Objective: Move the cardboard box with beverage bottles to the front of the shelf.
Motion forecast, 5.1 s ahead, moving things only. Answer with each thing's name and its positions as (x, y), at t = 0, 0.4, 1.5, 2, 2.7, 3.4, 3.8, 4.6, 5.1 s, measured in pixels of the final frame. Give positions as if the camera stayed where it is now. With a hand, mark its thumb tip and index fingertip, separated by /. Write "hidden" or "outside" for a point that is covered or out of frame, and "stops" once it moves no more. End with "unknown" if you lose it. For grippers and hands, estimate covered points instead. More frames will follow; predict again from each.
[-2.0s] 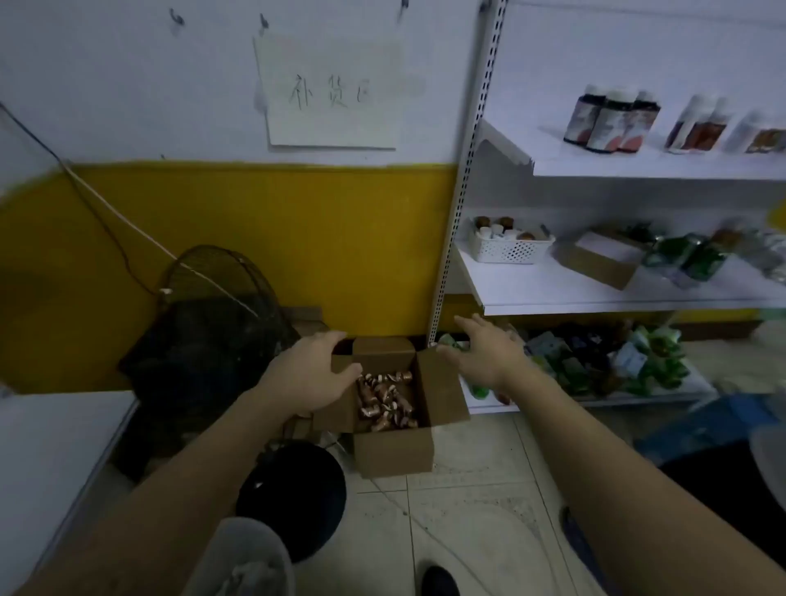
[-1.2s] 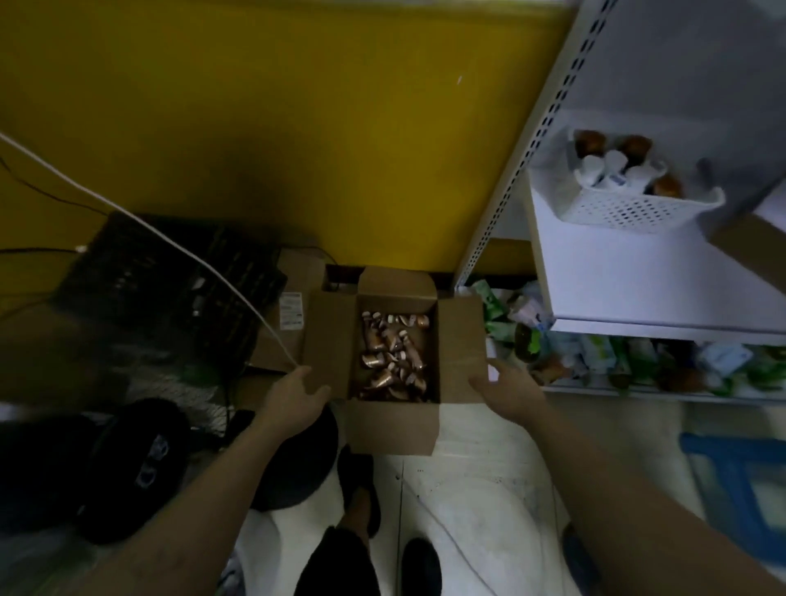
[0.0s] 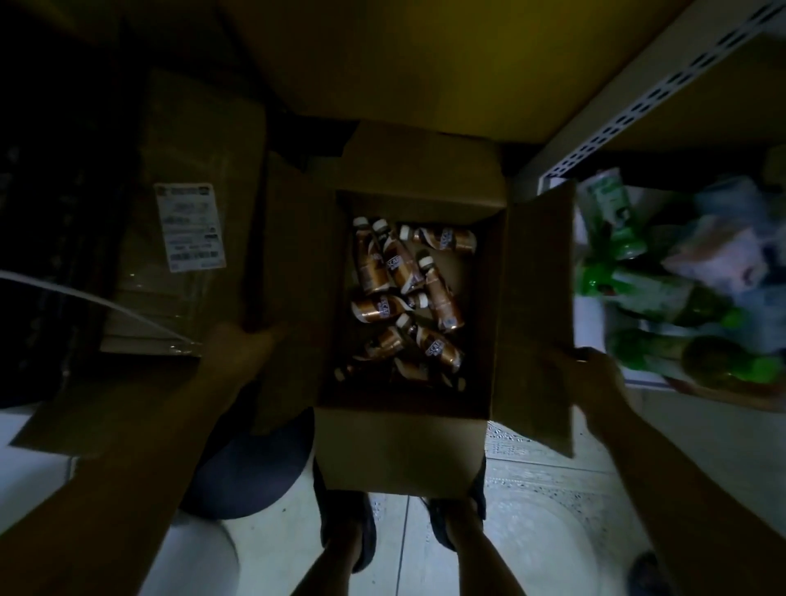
open cardboard box: (411, 313) (414, 312) (411, 407) outside hidden hidden hidden outside hidden
left hand: (290, 324)/(266, 310) (344, 323)/(325, 353) (166, 428)/(120, 469) unknown
right hand: (541, 350)/(552, 359) (498, 336)/(515, 371) (701, 486)/(708, 478) unknown

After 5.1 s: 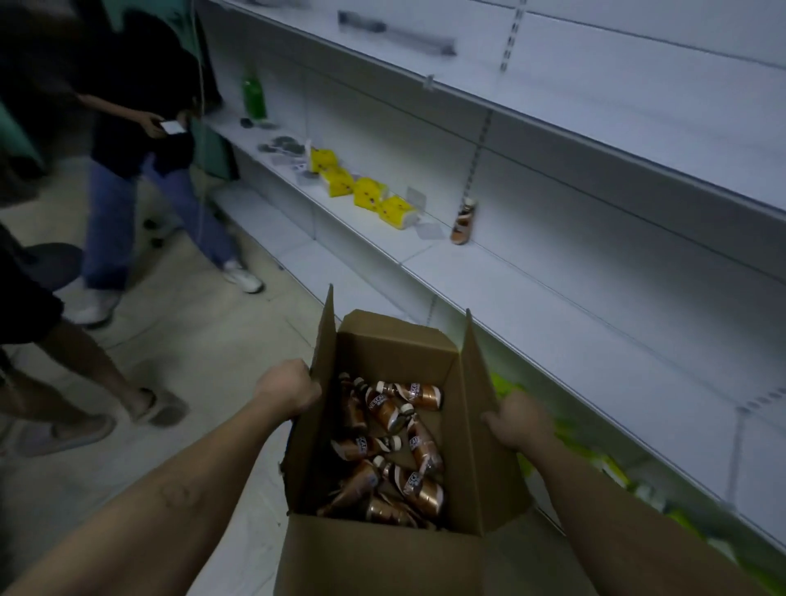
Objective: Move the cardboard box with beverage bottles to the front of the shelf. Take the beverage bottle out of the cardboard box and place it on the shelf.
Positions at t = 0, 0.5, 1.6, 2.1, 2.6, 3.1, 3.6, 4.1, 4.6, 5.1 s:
open cardboard box: (391, 442) (376, 367) (447, 469) outside (481, 572) (429, 555) (428, 549) (435, 572) stops
brown Nescafe bottle: (352, 487) (352, 487) (352, 487) (352, 487) (352, 487) (352, 487) (352, 487) (352, 487) (418, 547) (422, 553)
brown Nescafe bottle: (415, 487) (415, 487) (415, 487) (415, 487) (415, 487) (415, 487) (415, 487) (415, 487) (434, 560) (435, 561)
left hand: (315, 382)/(305, 395) (303, 328)/(292, 336) (471, 388)/(456, 379) (567, 529)/(546, 504) (534, 539)/(523, 524) (481, 536)/(472, 520) (492, 509)/(499, 508) (431, 558)/(445, 579) (410, 535)/(434, 539) (417, 538)/(429, 547)
right hand: (483, 412)/(502, 424) (445, 358)/(455, 368) outside outside outside outside outside (415, 582)/outside (393, 564)/(397, 592) (391, 574)/outside

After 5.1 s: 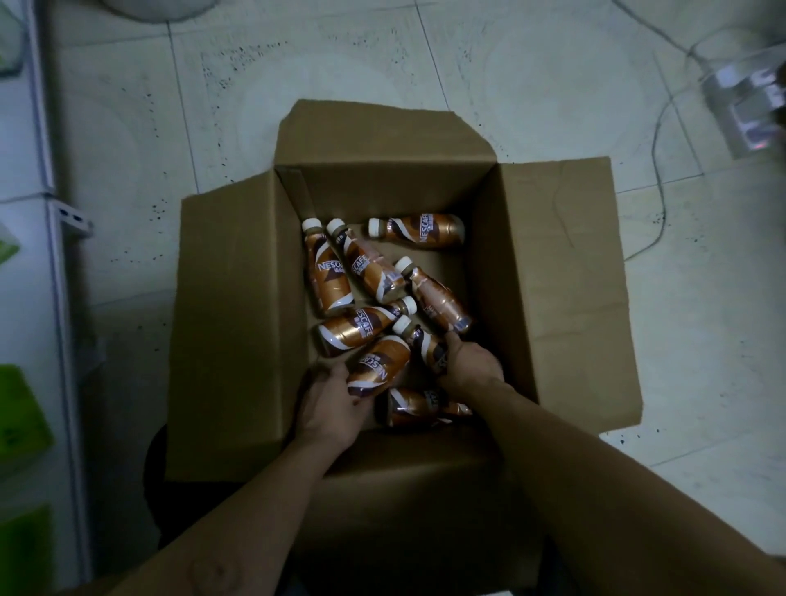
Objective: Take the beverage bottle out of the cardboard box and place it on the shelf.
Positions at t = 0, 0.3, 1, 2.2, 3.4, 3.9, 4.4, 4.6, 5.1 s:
brown Nescafe bottle: (375, 367) (362, 344) hidden hidden hidden hidden hidden hidden hidden
brown Nescafe bottle: (427, 347) (436, 298) hidden hidden hidden hidden hidden hidden hidden
left hand: (371, 396)/(352, 368) (371, 354)/(350, 319) unknown
right hand: (441, 371)/(449, 328) (436, 341)/(458, 304) unknown

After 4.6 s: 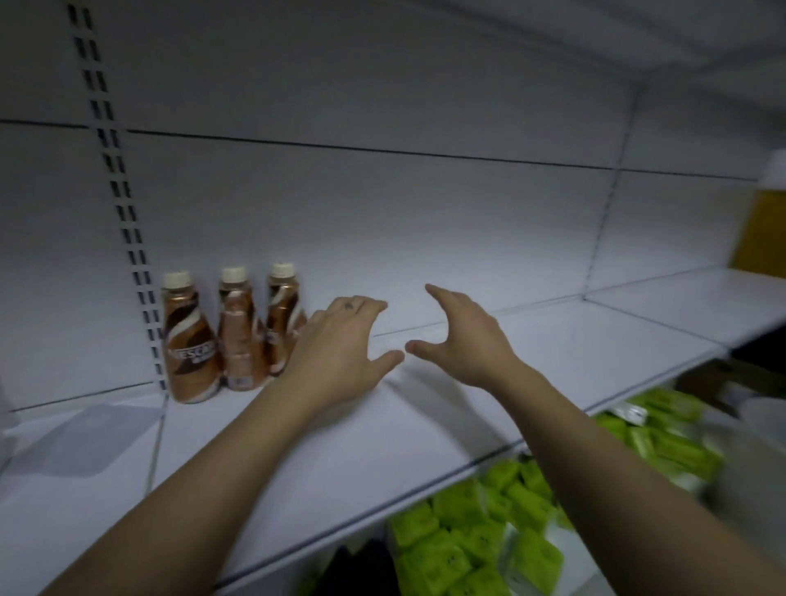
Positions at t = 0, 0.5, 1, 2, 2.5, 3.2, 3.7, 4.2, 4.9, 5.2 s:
brown Nescafe bottle: outside outside outside outside outside outside outside (723, 314) (398, 309) (367, 316)
brown Nescafe bottle: hidden hidden outside outside outside outside outside outside (432, 310) (403, 313)
left hand: (404, 345)/(386, 294) (741, 516)/(710, 439) outside outside outside outside outside (730, 363)/(693, 312) (412, 345)/(387, 310) (382, 302)/(346, 260)
right hand: (403, 339)/(428, 280) (733, 506)/(774, 446) outside outside outside outside outside (754, 376)/(780, 340) (420, 349)/(432, 321) (394, 354)/(402, 323)

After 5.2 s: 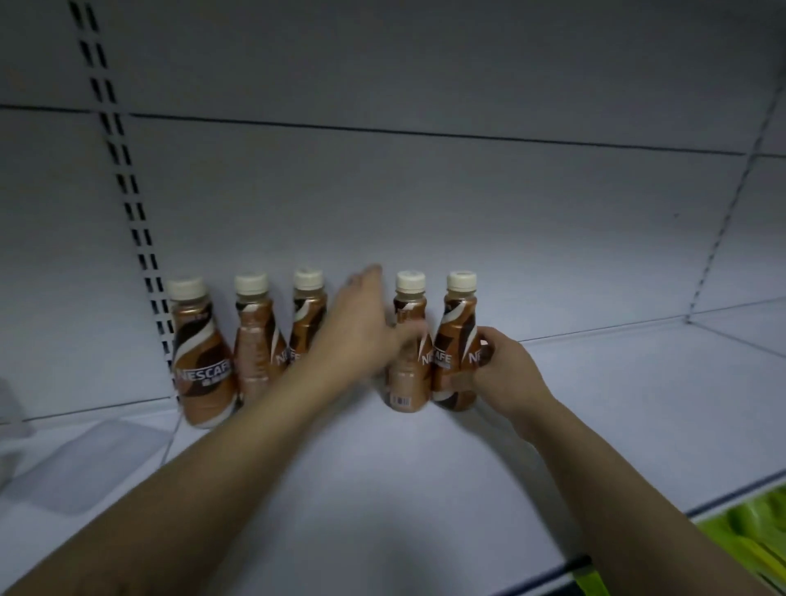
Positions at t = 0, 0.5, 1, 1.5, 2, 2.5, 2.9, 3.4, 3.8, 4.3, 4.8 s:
brown Nescafe bottle: (409, 343) (373, 335) (362, 333) (362, 340) (360, 322) hidden hidden hidden hidden hidden hidden
brown Nescafe bottle: (456, 343) (418, 333) (406, 331) (403, 328) (409, 320) hidden hidden hidden hidden hidden hidden
left hand: (429, 326)/(389, 269) (393, 282)/(384, 258) (378, 274)/(367, 256) (393, 283)/(381, 248) (528, 336)/(524, 285) outside unknown
right hand: (441, 390)/(453, 351) (403, 374)/(422, 338) (395, 370)/(418, 329) (397, 361)/(423, 318) (520, 384)/(579, 312) outside unknown

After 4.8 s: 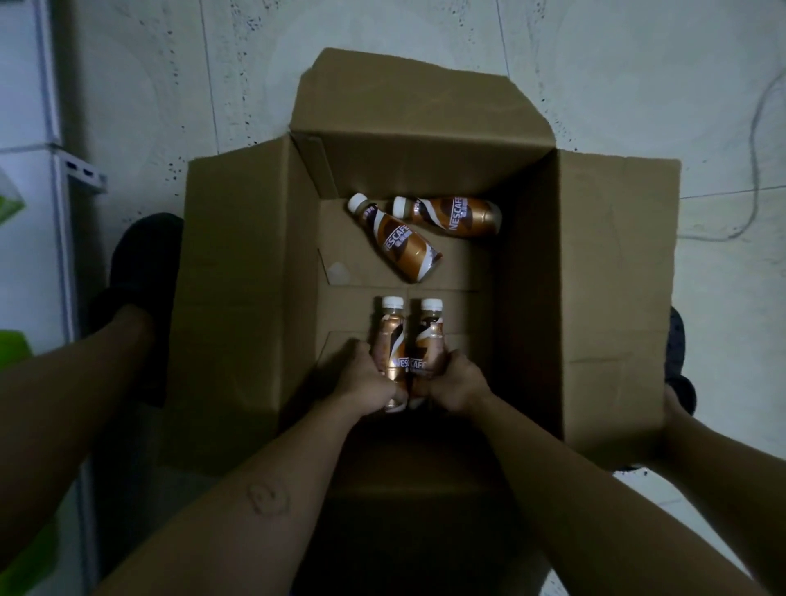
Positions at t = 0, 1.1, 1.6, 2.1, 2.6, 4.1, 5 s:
brown Nescafe bottle: (391, 351) (350, 347) (376, 297) hidden hidden hidden hidden
brown Nescafe bottle: (427, 349) (382, 359) (431, 320) hidden hidden hidden hidden
left hand: (406, 399)/(382, 354) (366, 393)/(334, 354) (396, 350)/(361, 301) unknown
right hand: (411, 389)/(427, 369) (365, 388)/(374, 371) (416, 356)/(435, 329) unknown

